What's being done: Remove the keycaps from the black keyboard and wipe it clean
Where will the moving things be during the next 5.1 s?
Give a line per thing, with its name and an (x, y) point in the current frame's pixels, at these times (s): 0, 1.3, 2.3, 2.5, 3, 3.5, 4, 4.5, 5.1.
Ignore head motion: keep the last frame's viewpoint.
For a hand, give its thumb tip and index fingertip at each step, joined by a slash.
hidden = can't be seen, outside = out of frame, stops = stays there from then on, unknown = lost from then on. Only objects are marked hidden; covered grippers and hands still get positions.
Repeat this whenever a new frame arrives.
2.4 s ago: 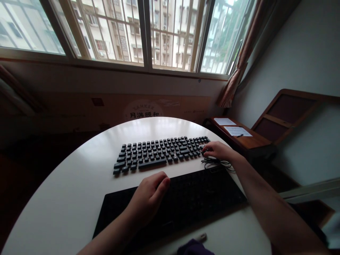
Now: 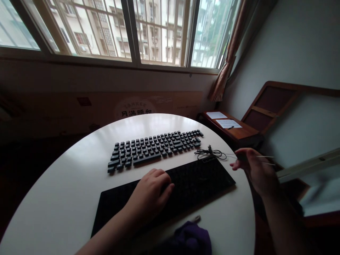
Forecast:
wire keycap puller: (249, 159) (245, 172) (231, 194) (227, 200) (198, 223) (213, 206) hidden hidden hidden
black keycap: hidden hidden hidden hidden (179, 224) (194, 217) hidden hidden (205, 142)
left hand: (172, 185)/(170, 189) (174, 198)/(178, 179) (173, 196)/(178, 178) (182, 202)/(185, 183) (181, 213)/(181, 214) (170, 203)/(170, 206) (184, 217)/(180, 224) (181, 205)/(184, 200) (167, 191)/(163, 198)
right hand: (250, 150)/(237, 152) (235, 168)/(235, 178) unknown

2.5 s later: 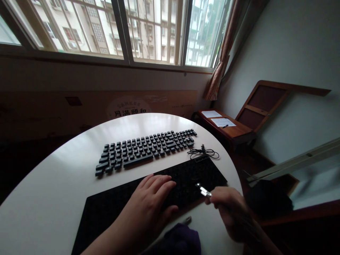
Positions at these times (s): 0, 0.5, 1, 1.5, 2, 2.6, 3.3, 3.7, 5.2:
wire keycap puller: (217, 201) (186, 224) (202, 205) hidden hidden hidden hidden hidden (220, 215)
purple cloth: (182, 240) (182, 240) (182, 240) (182, 240) (182, 240) (182, 240) (182, 240) (182, 240) (191, 250)
black keycap: hidden (166, 213) (185, 189) hidden hidden (199, 142) (197, 143) (196, 145) (195, 147)
left hand: (172, 205)/(175, 185) (167, 219)/(167, 220) (156, 209)/(157, 212) (171, 222)/(167, 230) (170, 210)/(173, 204) (157, 195)/(153, 202) (156, 197)/(154, 202) (156, 197)/(154, 202) outside/(179, 254)
right hand: (219, 199)/(212, 201) outside (204, 224)/(193, 226) (180, 219)/(170, 214) (192, 183)/(186, 180) (199, 143)/(198, 141) (197, 144)/(196, 142) (197, 144)/(196, 144) (223, 220)/(204, 217)

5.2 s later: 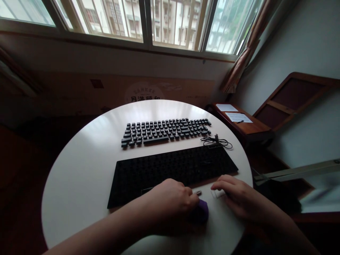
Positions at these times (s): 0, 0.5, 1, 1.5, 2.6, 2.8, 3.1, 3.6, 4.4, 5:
wire keycap puller: (226, 193) (214, 207) (172, 234) (176, 214) stops
purple cloth: (198, 212) (178, 193) (157, 154) (166, 153) (171, 164) (172, 165) (169, 167) (166, 168) (175, 157) (174, 161)
left hand: (195, 230)/(189, 211) (167, 193)/(171, 191) (150, 148)/(164, 142) (162, 154)/(167, 140) (163, 149)/(163, 156) (169, 153)/(163, 161) (169, 152)/(159, 165) (170, 149)/(160, 164) (176, 150)/(171, 154) (170, 154)/(173, 154)
right hand: (229, 197)/(212, 191) (219, 205)/(200, 201) (172, 230)/(170, 225) (183, 144)/(178, 141) (178, 156)/(175, 140) (169, 167)/(167, 155) (176, 155)/(169, 157) (166, 169)/(165, 163) (178, 147)/(172, 146) (171, 163)/(165, 164)

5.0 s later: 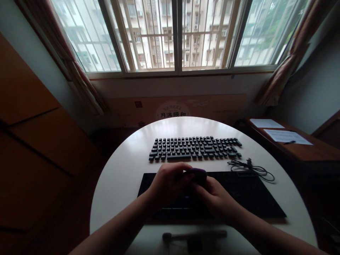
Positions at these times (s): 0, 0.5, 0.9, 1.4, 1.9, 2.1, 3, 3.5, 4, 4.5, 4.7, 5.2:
purple cloth: (196, 181) (205, 183) (176, 176) (155, 178) (156, 177) (155, 178) (145, 179) (145, 176) (140, 183) (138, 195) (135, 200) (133, 209)
left hand: (191, 176)/(194, 176) (149, 140)/(151, 144) (136, 185)/(138, 189) (142, 203)/(142, 188) (142, 205)/(142, 189) (142, 205)/(142, 190) (142, 205)/(142, 188) (144, 212)/(140, 188) (142, 222)/(141, 193) (125, 222)/(135, 192) (111, 220)/(125, 195) (117, 210)/(127, 190)
right hand: (191, 186)/(186, 185) (209, 165)/(208, 173) (169, 182)/(176, 186) (152, 184)/(153, 179) (152, 184)/(155, 178) (150, 187)/(153, 176) (142, 182)/(145, 179) (145, 178)/(146, 174) (143, 186)/(140, 183) (141, 200)/(138, 199) (141, 206)/(138, 205) (141, 219)/(132, 219)

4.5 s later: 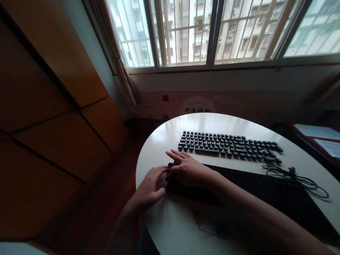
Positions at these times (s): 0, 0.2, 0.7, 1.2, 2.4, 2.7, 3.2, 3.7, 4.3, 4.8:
purple cloth: (171, 171) (170, 174) (168, 180) (170, 174) (217, 141) (200, 159) (199, 167) (199, 163) (199, 162) (206, 164)
left hand: (162, 188)/(169, 169) (153, 184)/(162, 169) (156, 178)/(163, 166) (155, 176)/(160, 166) (188, 183)/(192, 169) (190, 189)/(192, 173) (190, 192)/(194, 174) (190, 190)/(194, 173) (189, 188)/(192, 172) (187, 187)/(192, 172)
right hand: (174, 176)/(171, 174) (175, 180)/(171, 179) (175, 189)/(168, 188) (173, 179)/(169, 179) (210, 123)/(205, 126) (195, 153)/(192, 154) (177, 157)/(177, 155) (186, 159)/(184, 156) (199, 159)/(197, 157) (205, 160)/(204, 159)

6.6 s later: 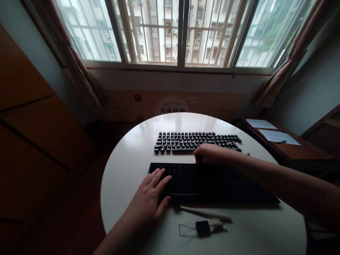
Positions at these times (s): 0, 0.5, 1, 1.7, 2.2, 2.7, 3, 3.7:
purple cloth: (205, 166) (175, 166) (168, 165) (219, 163) (236, 163) (220, 163) (225, 165) (269, 177)
left hand: (166, 195)/(171, 178) (167, 196)/(171, 178) (165, 193)/(170, 176) (166, 192)/(170, 176) (166, 192)/(169, 175) (166, 192)/(169, 175) (166, 191)/(168, 176) (178, 166)/(175, 161)
right hand: (201, 163)/(198, 163) (170, 162)/(168, 162) (166, 160)/(163, 158) (219, 159)/(217, 159) (236, 160)/(234, 160) (215, 161)/(212, 161) (223, 158)/(221, 158) (258, 170)/(260, 172)

